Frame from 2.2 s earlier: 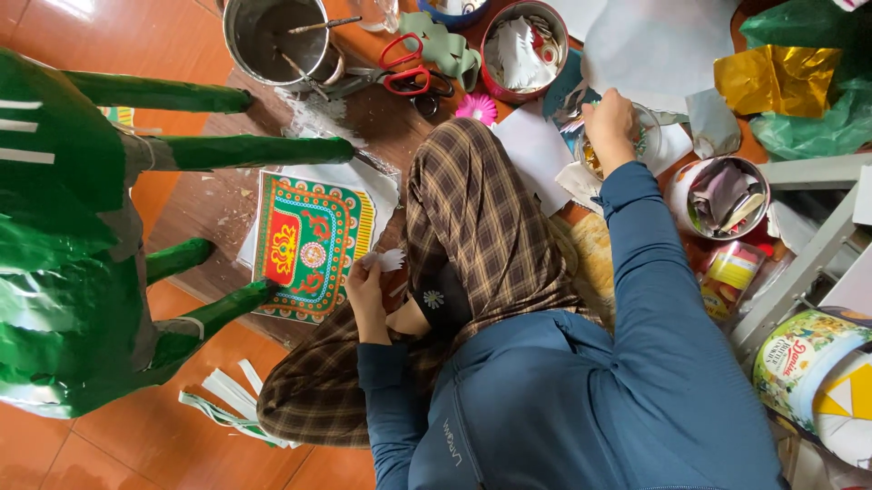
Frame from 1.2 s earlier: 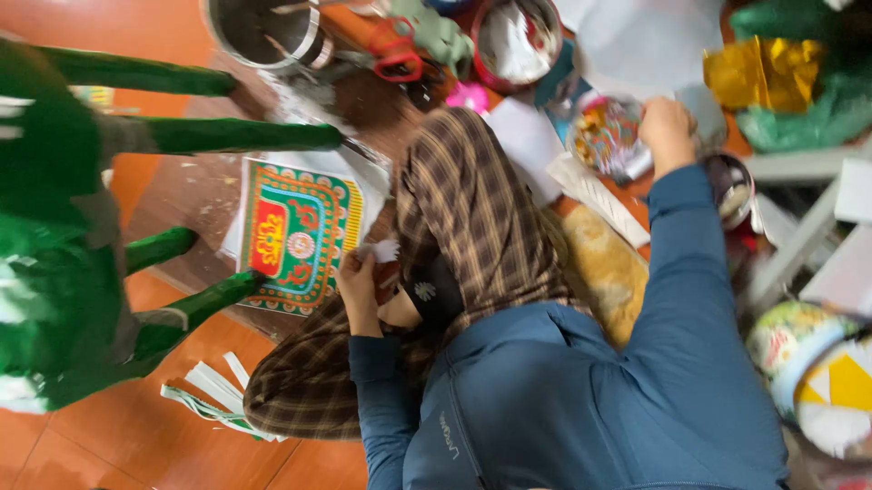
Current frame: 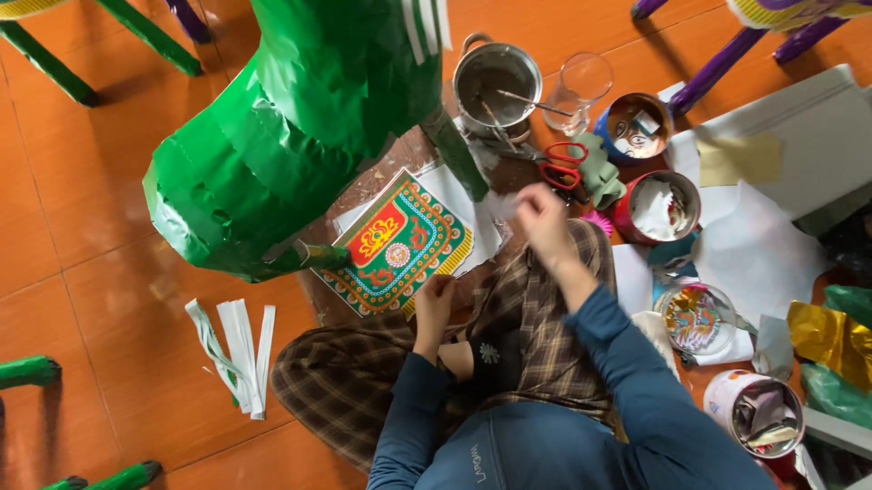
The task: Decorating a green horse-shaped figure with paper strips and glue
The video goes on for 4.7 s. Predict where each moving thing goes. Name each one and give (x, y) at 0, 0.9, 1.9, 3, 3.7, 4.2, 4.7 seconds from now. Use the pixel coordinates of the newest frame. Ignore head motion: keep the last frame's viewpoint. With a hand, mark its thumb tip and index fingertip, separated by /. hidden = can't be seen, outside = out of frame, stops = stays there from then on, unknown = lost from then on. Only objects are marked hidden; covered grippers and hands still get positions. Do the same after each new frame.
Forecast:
colorful round paper ornament: (500, 207) (463, 130) (489, 252) outside outside outside outside
left hand: (456, 285)/(454, 279) (470, 309)/(448, 278) (491, 256)/(483, 233) outside outside outside outside
right hand: (518, 207)/(512, 203) (460, 111)/(460, 110) (492, 239)/(489, 239) (539, 25)/outside outside outside outside

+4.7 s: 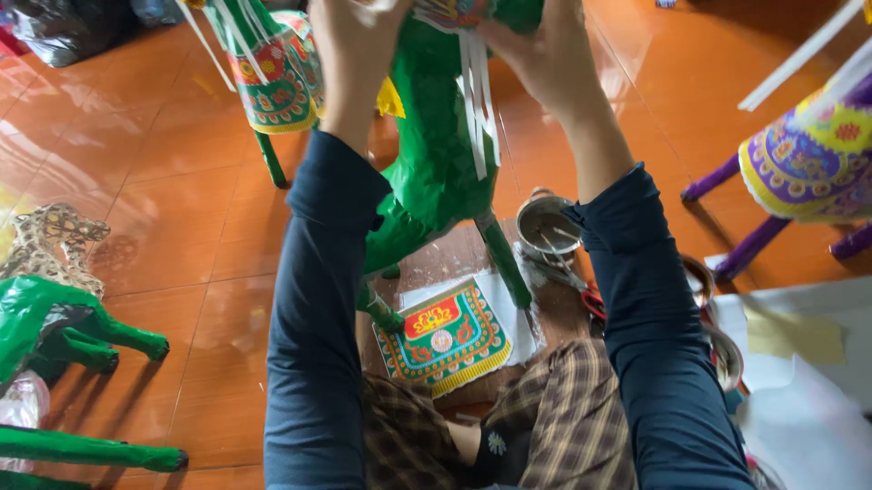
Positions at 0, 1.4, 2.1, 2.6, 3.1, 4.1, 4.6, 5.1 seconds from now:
left hand: outside outside (470, 406)/(468, 399) (460, 417)/(457, 411) (460, 419)/(455, 414) stops
right hand: (482, 31)/outside (578, 332)/(576, 321) (623, 344)/(624, 348) (682, 349)/(681, 349) (702, 351)/(696, 347) (694, 356)/(689, 355) (686, 352)/(683, 355) (675, 353)/(683, 348)

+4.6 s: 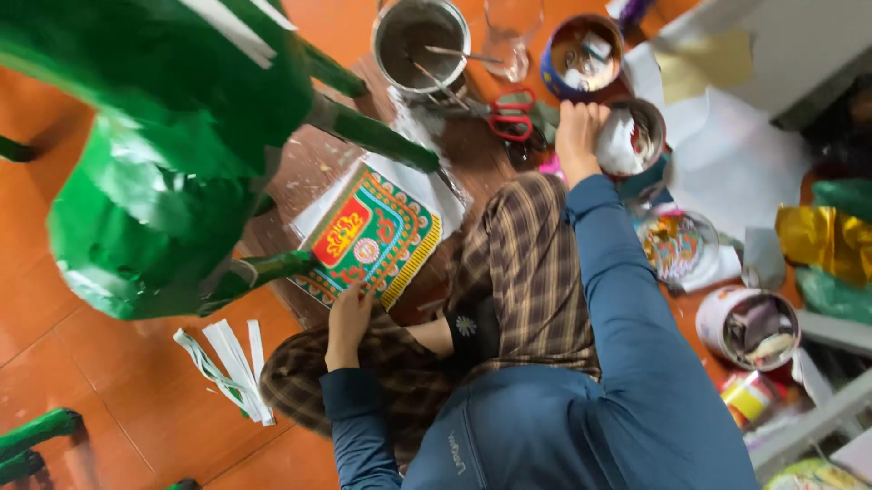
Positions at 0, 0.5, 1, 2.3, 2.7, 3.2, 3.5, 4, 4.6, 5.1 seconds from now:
pale green scalloped paper cutout: (545, 120) (545, 120) (545, 120) (545, 120) (545, 120) (545, 120) (545, 120) (545, 120) (575, 72) (576, 95)
left hand: (373, 291)/(367, 287) (371, 290)/(364, 285) (367, 291)/(360, 284) (373, 292)/(367, 287) (376, 291)/(370, 284) (377, 291)/(369, 284) (375, 293)/(367, 285) (379, 291)/(371, 285) (381, 282)/(374, 279) (384, 276)/(377, 270)
right hand: (564, 107)/(563, 110) (555, 112)/(561, 103) (571, 98)/(563, 91) (553, 126)/(553, 127) (430, 122)/(418, 97) (482, 140)/(485, 136) (566, 125)/(563, 126) (565, 133)/(569, 131) (622, 69)/(630, 62) (588, 92)/(580, 70)

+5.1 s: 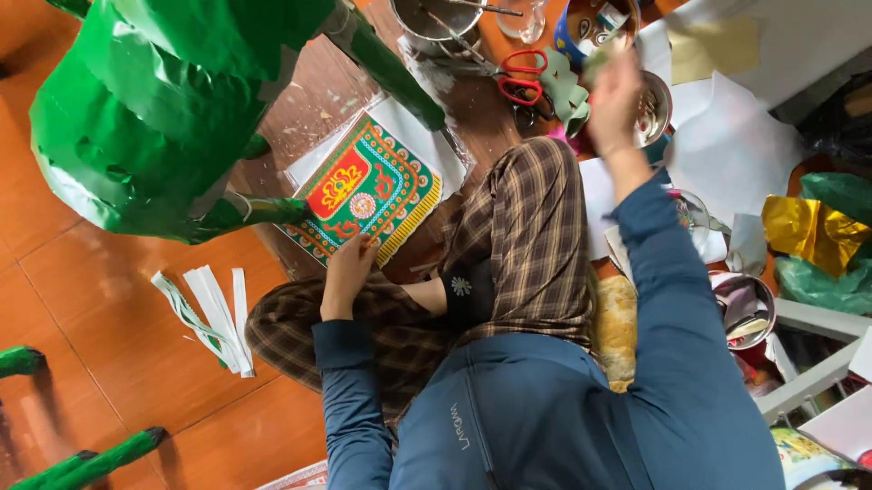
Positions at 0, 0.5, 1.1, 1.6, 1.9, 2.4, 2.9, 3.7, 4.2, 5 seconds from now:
pale green scalloped paper cutout: (602, 65) (363, 218) (338, 211) (339, 212) (340, 214) (366, 215) (385, 209) (350, 193) (350, 193) (348, 185)
ornate green, red and yellow paper saddle sheet: (361, 195) (361, 195) (361, 195) (361, 195) (361, 195) (361, 195) (361, 195) (361, 195) (359, 195) (340, 202)
left hand: (376, 245)/(368, 238) (375, 204)/(375, 199) (339, 204)/(324, 203) (366, 201)/(339, 180) (371, 203)/(338, 184) (380, 200)/(349, 181) (378, 193)/(351, 165) (390, 219)/(386, 207) (380, 216)/(376, 217) (354, 192)/(295, 157)
right hand: (601, 69)/(597, 45) (394, 254)/(375, 240) (374, 222)/(377, 217) (373, 224)/(379, 217) (382, 228)/(394, 217) (405, 253)/(384, 229) (421, 254)/(417, 233) (410, 239)/(388, 222) (389, 153)/(376, 123) (369, 196)/(341, 164)

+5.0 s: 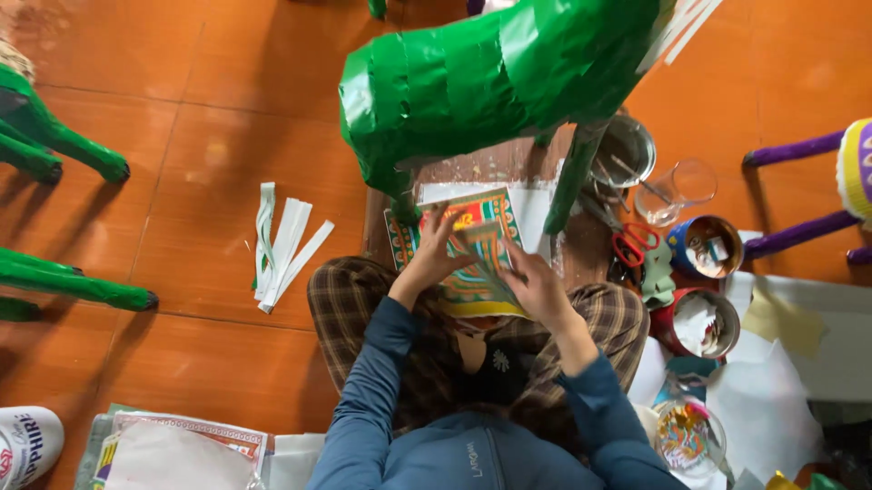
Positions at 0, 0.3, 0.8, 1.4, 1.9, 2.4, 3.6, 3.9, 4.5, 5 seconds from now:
pale green scalloped paper cutout: (482, 253) (488, 263) (492, 212) (470, 178) (474, 165) (478, 179) stops
ornate green, red and yellow paper saddle sheet: (480, 261) (495, 273) (488, 211) (465, 175) (475, 162) (476, 162) (483, 173) stops
left hand: (478, 260)/(463, 208) (477, 253)/(474, 240) (388, 203)/(385, 202) (362, 163)/(356, 167) (390, 146)/(384, 128) (498, 87)/(474, 50) (503, 81)/(477, 9) (384, 134)/(341, 65) unknown
right hand: (494, 272)/(501, 237) (512, 282)/(522, 220) (568, 183)/(572, 172) (569, 133)/(574, 156) (573, 126)/(581, 146) (570, 134)/(583, 147) (611, 126)/(656, 81) (528, 157)/(516, 137) (443, 186)/(422, 167) (601, 250)/(606, 252)

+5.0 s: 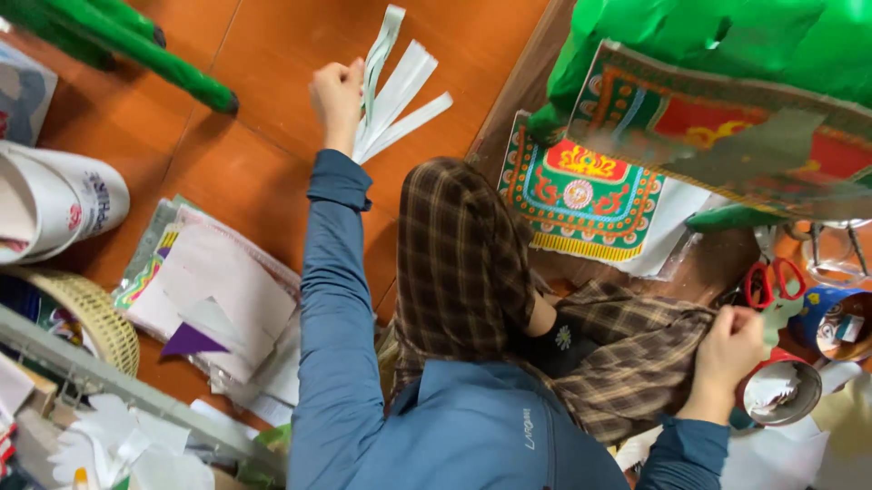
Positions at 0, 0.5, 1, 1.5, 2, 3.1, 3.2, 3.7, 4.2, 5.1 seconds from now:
green-and-white paper strips: (377, 65) (390, 61) (350, 105) (330, 71) (420, 101) (663, 295) (648, 316) (531, 304) (534, 308) (526, 308)
thin glue brush: hidden hidden hidden hidden hidden (776, 243) (776, 243) (760, 215) (757, 217) (728, 217)
left hand: (360, 61)/(358, 81) (399, 63)/(393, 56) (311, 67)/(313, 65) (307, 38)/(298, 9) (416, 137)/(426, 114) (584, 305)/(613, 287) (589, 299)/(614, 285) (553, 256)/(561, 255) (559, 256)/(566, 253) (549, 255)/(561, 248)
right hand: (733, 306)/(736, 311) (712, 345)/(713, 348) (685, 349)/(684, 349) (691, 342)/(687, 344) (704, 307)/(706, 306) (616, 291)/(605, 286) (609, 297)/(587, 290) (728, 222)/(737, 223) (711, 252)/(726, 234) (704, 231)/(709, 219)

